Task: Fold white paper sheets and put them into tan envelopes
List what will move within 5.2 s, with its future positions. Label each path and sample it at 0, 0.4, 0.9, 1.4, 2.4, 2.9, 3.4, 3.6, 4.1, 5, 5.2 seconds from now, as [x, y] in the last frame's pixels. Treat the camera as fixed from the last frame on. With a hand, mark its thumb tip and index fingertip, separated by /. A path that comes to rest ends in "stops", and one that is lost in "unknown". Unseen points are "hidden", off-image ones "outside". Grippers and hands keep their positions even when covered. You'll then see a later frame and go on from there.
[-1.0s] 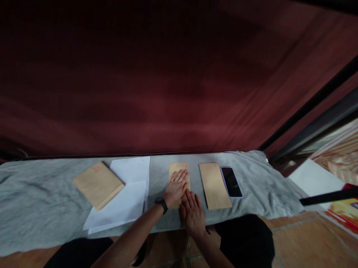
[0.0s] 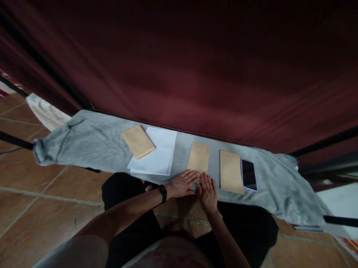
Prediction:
tan envelope: [198, 160] [198, 161] [198, 161] [198, 161] [200, 160] [201, 159] [217, 166] [228, 168] [235, 171] [232, 169] [231, 168]
left hand: [195, 194]/[201, 179] [192, 195]/[197, 180] [190, 196]/[194, 179] [188, 193]/[192, 178] [195, 166]/[194, 159] [194, 171]/[191, 169] [213, 183]/[209, 181] [215, 185]/[211, 181] [206, 183]/[204, 182] [223, 177]/[222, 177] [221, 177]/[221, 176]
right hand: [200, 187]/[201, 176] [203, 190]/[205, 179] [197, 191]/[199, 179] [200, 191]/[202, 180] [202, 189]/[204, 178] [206, 189]/[208, 178] [220, 185]/[213, 190] [229, 185]/[224, 191] [236, 185]/[234, 192] [231, 186]/[227, 189] [231, 186]/[226, 189]

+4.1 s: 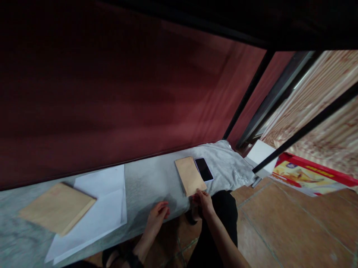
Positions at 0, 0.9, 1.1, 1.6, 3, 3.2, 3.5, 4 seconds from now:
left hand: [170, 204]/[169, 204] [185, 187]/[184, 187] [184, 188]/[183, 187] [183, 189]/[182, 187] [173, 197]/[174, 189] [132, 219]/[128, 206] [114, 232]/[111, 221] [106, 232]/[113, 228]
right hand: [196, 187]/[197, 195] [195, 190]/[193, 195] [195, 190]/[192, 196] [194, 189]/[192, 196] [193, 195]/[194, 200] unknown

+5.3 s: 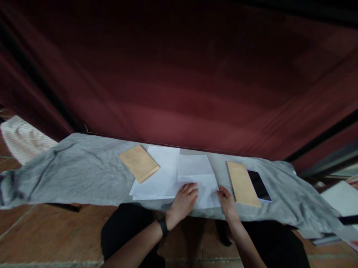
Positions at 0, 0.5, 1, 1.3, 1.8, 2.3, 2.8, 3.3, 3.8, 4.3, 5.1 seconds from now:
white paper sheet: [197, 179] [204, 177] stops
left hand: [197, 197]/[199, 194] [195, 187]/[196, 178] [201, 192]/[202, 180] [202, 193]/[197, 178] [203, 195]/[200, 180] [200, 182]/[200, 174] [199, 164]/[197, 157] [194, 164]/[192, 157] [199, 184]/[196, 173] [201, 196]/[202, 183] [191, 171]/[189, 171]
right hand: [217, 191]/[217, 188] [223, 191]/[224, 188] [202, 183]/[201, 176] [208, 186]/[211, 177] [213, 191]/[218, 180] [208, 175]/[208, 169] [205, 164]/[206, 158] [211, 165]/[214, 159] [211, 182]/[215, 174] [214, 192]/[216, 182] [219, 176]/[221, 181]

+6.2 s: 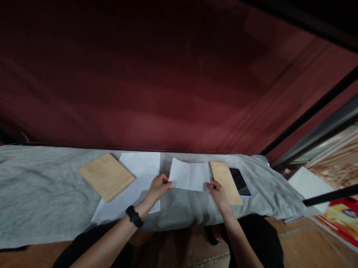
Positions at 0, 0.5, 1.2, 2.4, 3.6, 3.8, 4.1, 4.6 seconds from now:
white paper sheet: [190, 175] [187, 185] [186, 184] [185, 183] [186, 183] [188, 183] [196, 168] [188, 183]
left hand: [172, 183]/[168, 182] [170, 191]/[172, 184] [181, 185]/[179, 174] [186, 191]/[186, 179] unknown
right hand: [206, 182]/[208, 188] [208, 191]/[206, 186] [190, 184]/[193, 175] [193, 187]/[197, 176] [185, 201]/[187, 187] [183, 201]/[186, 187] [198, 180]/[194, 175] [200, 193]/[197, 199]

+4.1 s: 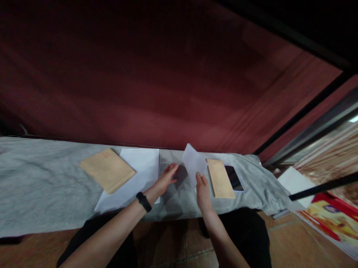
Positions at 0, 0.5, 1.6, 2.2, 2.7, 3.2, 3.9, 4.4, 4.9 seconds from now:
white paper sheet: [195, 164] [186, 178] stops
left hand: [176, 166]/[178, 166] [173, 179]/[169, 162] [193, 203]/[192, 186] [193, 206]/[193, 190] [184, 182]/[182, 172] [189, 194]/[190, 184] [187, 191]/[187, 179] [179, 181]/[182, 172] [176, 181]/[175, 170]
right hand: [196, 174]/[192, 170] [197, 187]/[194, 192] [185, 174]/[183, 168] [190, 185]/[188, 176] [191, 187]/[192, 177] [191, 188]/[191, 178] [190, 187]/[191, 177] [182, 175]/[181, 169] [194, 182]/[198, 173]

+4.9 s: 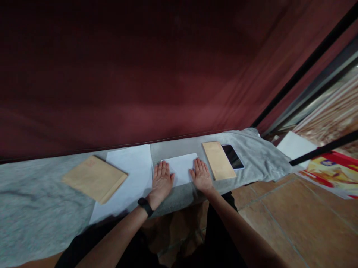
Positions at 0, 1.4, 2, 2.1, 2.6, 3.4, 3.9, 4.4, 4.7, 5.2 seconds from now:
left hand: [172, 174]/[170, 163] [189, 198]/[186, 181] [188, 195]/[182, 179] [186, 192]/[177, 177] [180, 179]/[175, 166] [174, 171]/[171, 160] [172, 170]/[167, 160] [181, 178]/[180, 166] [179, 180]/[179, 169] [172, 177]/[167, 167]
right hand: [192, 170]/[195, 160] [184, 187]/[184, 175] [194, 185]/[197, 172] [195, 185]/[198, 171] [196, 181]/[199, 170] [181, 168]/[183, 158] [190, 165]/[195, 157] [186, 172]/[187, 162] [182, 176]/[183, 166] [193, 174]/[197, 163]

